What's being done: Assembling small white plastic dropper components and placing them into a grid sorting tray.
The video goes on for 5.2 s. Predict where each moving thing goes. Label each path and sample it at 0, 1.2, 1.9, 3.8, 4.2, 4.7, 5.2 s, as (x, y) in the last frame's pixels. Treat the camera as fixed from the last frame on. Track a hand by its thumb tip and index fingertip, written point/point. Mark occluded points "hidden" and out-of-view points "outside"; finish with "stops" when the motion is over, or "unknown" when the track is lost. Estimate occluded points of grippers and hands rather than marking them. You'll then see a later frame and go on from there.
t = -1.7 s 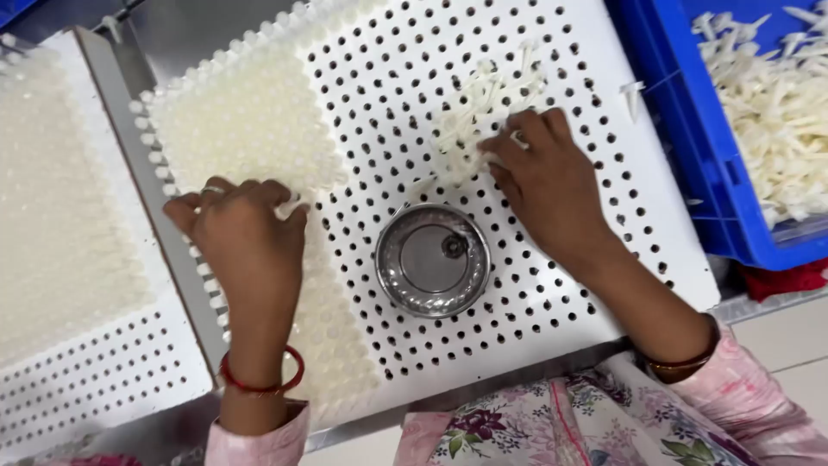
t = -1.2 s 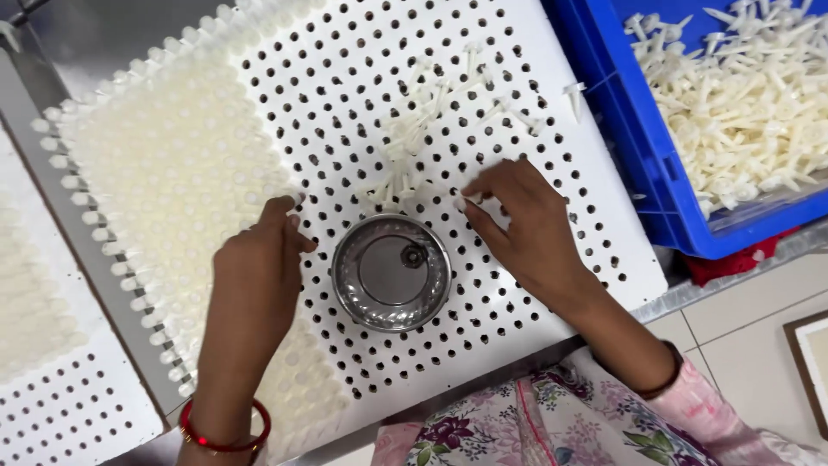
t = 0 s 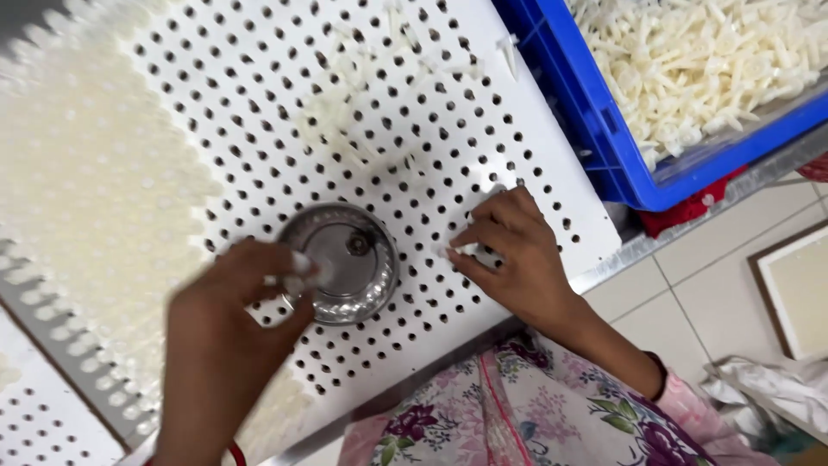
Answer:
white plastic dropper cap: (445, 251) (380, 309) hidden hidden hidden hidden hidden
clear plastic tube: (292, 281) (346, 320) hidden hidden hidden hidden hidden
left hand: (313, 293)/(303, 267) (358, 328)/(348, 307) (162, 252)/(152, 243) outside/(34, 0) outside/(44, 19) outside (142, 76)/(124, 52)
right hand: (454, 257)/(460, 242) (410, 310)/(406, 302) (643, 194)/(680, 187) unknown

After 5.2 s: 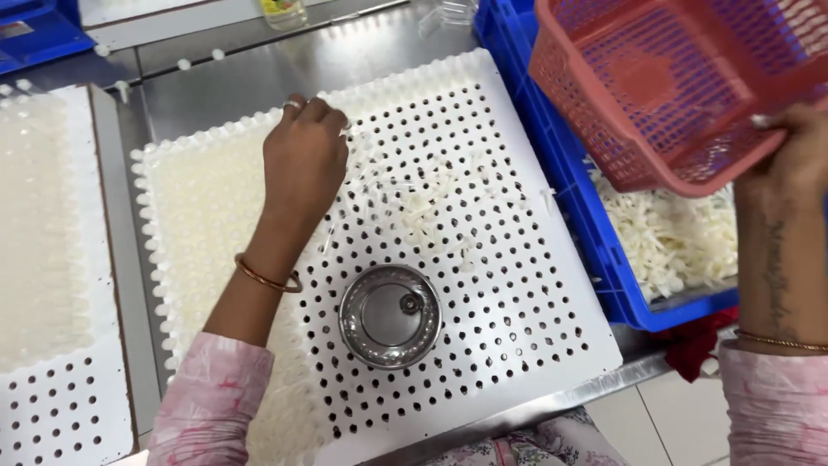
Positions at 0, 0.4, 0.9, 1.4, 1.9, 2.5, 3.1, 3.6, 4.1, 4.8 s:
red plastic mesh basket: (679, 78) (593, 124) stops
clear plastic tube: hidden (351, 131) (348, 141) (408, 304) (408, 323) (303, 280) (298, 268) hidden hidden hidden
white plastic dropper cap: hidden hidden (627, 220) (691, 193) (472, 332) (315, 267) (303, 264) hidden hidden hidden
white plastic dropper cap: hidden hidden hidden hidden hidden hidden (494, 281) (478, 299) (481, 295) (445, 322)
left hand: (340, 143)/(341, 129) (350, 137)/(351, 121) (358, 155)/(348, 141) (404, 320)/(410, 306) (415, 334)/(416, 314) (322, 281)/(308, 276) (301, 274)/(300, 266) (343, 239)/(341, 224) (409, 330)/(411, 313) (415, 341)/(410, 325)
right hand: (766, 118)/(803, 63) (670, 188)/(677, 164) (635, 225)/(642, 211) (688, 204)/(696, 188) (485, 329)/(495, 324) (472, 293)/(464, 262) (498, 284)/(492, 262) (483, 308)/(487, 294) (484, 300)/(489, 284) (460, 333)/(466, 327)

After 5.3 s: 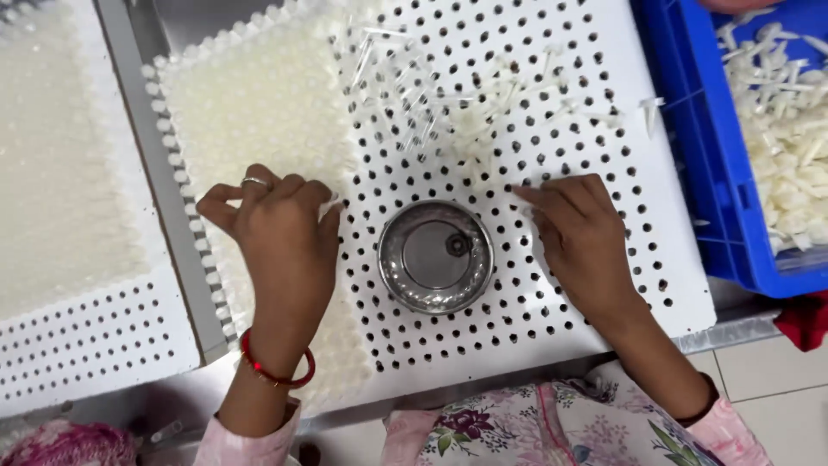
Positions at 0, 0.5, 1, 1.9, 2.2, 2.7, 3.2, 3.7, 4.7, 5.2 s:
white plastic dropper cap: hidden (548, 219) (534, 219) (477, 284) (347, 219) hidden hidden hidden hidden hidden
clear plastic tube: hidden hidden (364, 119) (439, 283) (337, 241) hidden hidden hidden hidden hidden
white plastic dropper cap: hidden hidden hidden hidden hidden (506, 202) (538, 243) (539, 250) (350, 207) hidden
clear plastic tube: hidden hidden hidden hidden hidden hidden (373, 160) (458, 236) (341, 217) hidden
white plastic dropper cap: hidden hidden hidden hidden hidden hidden hidden hidden (544, 176) (528, 227)
left hand: (335, 211)/(328, 203) (355, 185)/(357, 168) (378, 148)/(368, 111) (446, 295)/(442, 275) (362, 240)/(350, 237) (369, 184)/(365, 174) (410, 183)/(401, 162) (445, 253)/(454, 244) (355, 213)/(343, 216) (421, 115)/(410, 101)
right hand: (537, 217)/(518, 190) (555, 223)/(558, 204) (541, 226)/(544, 214) (489, 288)/(492, 286) (496, 223)/(482, 192) (508, 212)/(522, 205) (543, 247)/(553, 234) (545, 254)/(553, 242) (540, 191)/(544, 171) (534, 232)/(544, 220)

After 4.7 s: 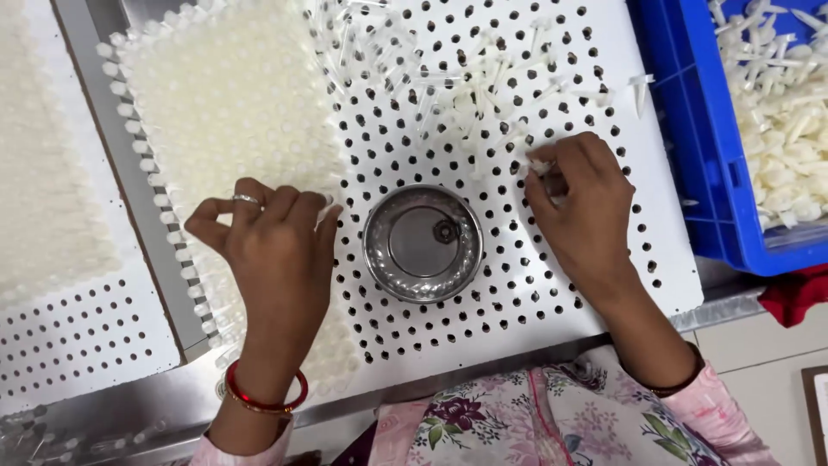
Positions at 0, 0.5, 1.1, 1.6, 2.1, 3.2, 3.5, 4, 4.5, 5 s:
white plastic dropper cap: (534, 166) (518, 218) (517, 208) (491, 269) (350, 227) hidden hidden hidden hidden hidden
clear plastic tube: hidden (400, 91) (406, 263) (440, 262) (329, 255) hidden hidden hidden hidden hidden
white plastic dropper cap: hidden hidden hidden hidden hidden (500, 216) (501, 217) (493, 241) (440, 253) (327, 223)
clear plastic tube: hidden hidden hidden hidden hidden (407, 99) (402, 239) (432, 235) (412, 262) (312, 236)
left hand: (338, 209)/(324, 213) (404, 103)/(392, 88) (423, 258)/(421, 238) (443, 262)/(441, 247) (358, 248)/(339, 240) (415, 120)/(398, 106) (429, 234)/(424, 216) (431, 244)/(420, 231) (412, 267)/(399, 257) (328, 231)/(316, 225)
right hand: (530, 181)/(534, 160) (525, 224)/(534, 211) (522, 210)/(538, 204) (506, 272)/(513, 264) (480, 218)/(468, 197) (506, 221)/(528, 208) (504, 219)/(529, 208) (513, 247)/(513, 244) (471, 251)/(459, 226) (573, 143)/(565, 131)

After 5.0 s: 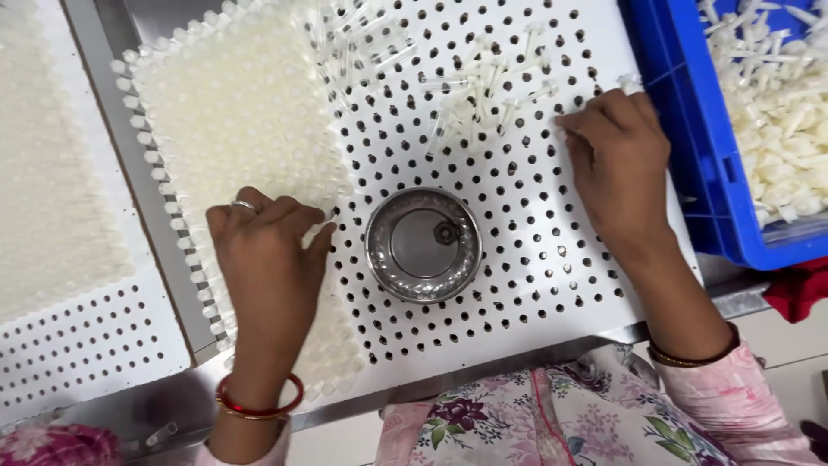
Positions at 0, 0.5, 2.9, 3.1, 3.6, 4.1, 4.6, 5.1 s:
white plastic dropper cap: hidden (521, 193) outside (813, 352) (698, 289) hidden hidden hidden
clear plastic tube: hidden hidden (542, 350) (547, 345) (568, 277) hidden hidden hidden
clear plastic tube: hidden hidden hidden hidden hidden hidden (383, 191) (439, 220)
left hand: (330, 226)/(318, 220) (407, 166)/(395, 146) (559, 355)/(552, 330) (568, 350)/(561, 326) (583, 325)/(581, 288) (396, 31)/(399, 23) (414, 181)/(405, 165) (444, 232)/(438, 223)
right hand: (575, 133)/(566, 121) (522, 203)/(533, 191) (817, 280)/(804, 273) (827, 342)/(808, 332) (731, 297)/(731, 283) outside (521, 259)/(534, 255) (522, 263)/(532, 256)

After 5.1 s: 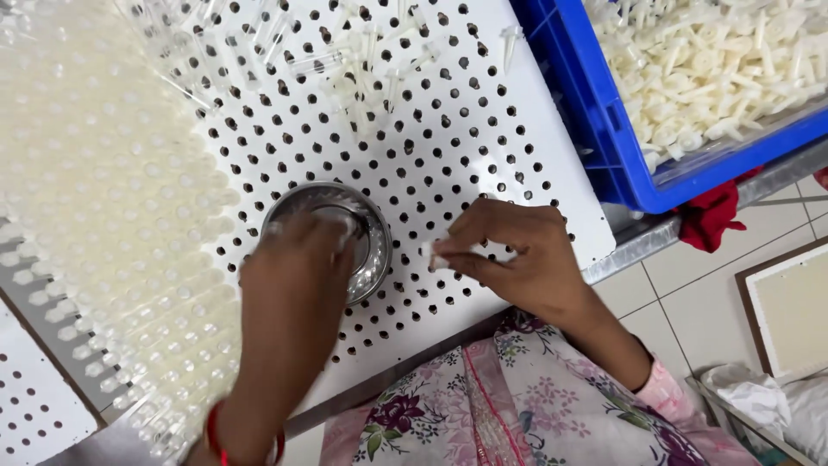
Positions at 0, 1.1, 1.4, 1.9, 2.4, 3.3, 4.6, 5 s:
white plastic dropper cap: (431, 255) (220, 221) hidden hidden hidden hidden hidden hidden
clear plastic tube: (344, 230) (209, 240) hidden hidden hidden hidden hidden hidden
white plastic dropper cap: (510, 39) (487, 92) (453, 193) (475, 186) (480, 183) (382, 286) (341, 324) (315, 301)
clear plastic tube: hidden hidden hidden (271, 55) (349, 267) (339, 295) (331, 303) (295, 313)
left hand: (353, 242)/(343, 233) (227, 232)/(214, 230) (255, 199)/(249, 178) (285, 70)/(258, 62) (350, 280)/(353, 258) (342, 310)/(330, 291) (314, 294)/(321, 296) (294, 312)/(270, 305)
right hand: (442, 261)/(449, 252) (513, 117)/(488, 100) (468, 189)/(463, 172) (470, 190)/(469, 177) (471, 186)/(469, 172) (405, 283)/(396, 275) (375, 314)/(361, 308) (377, 279)/(363, 273)

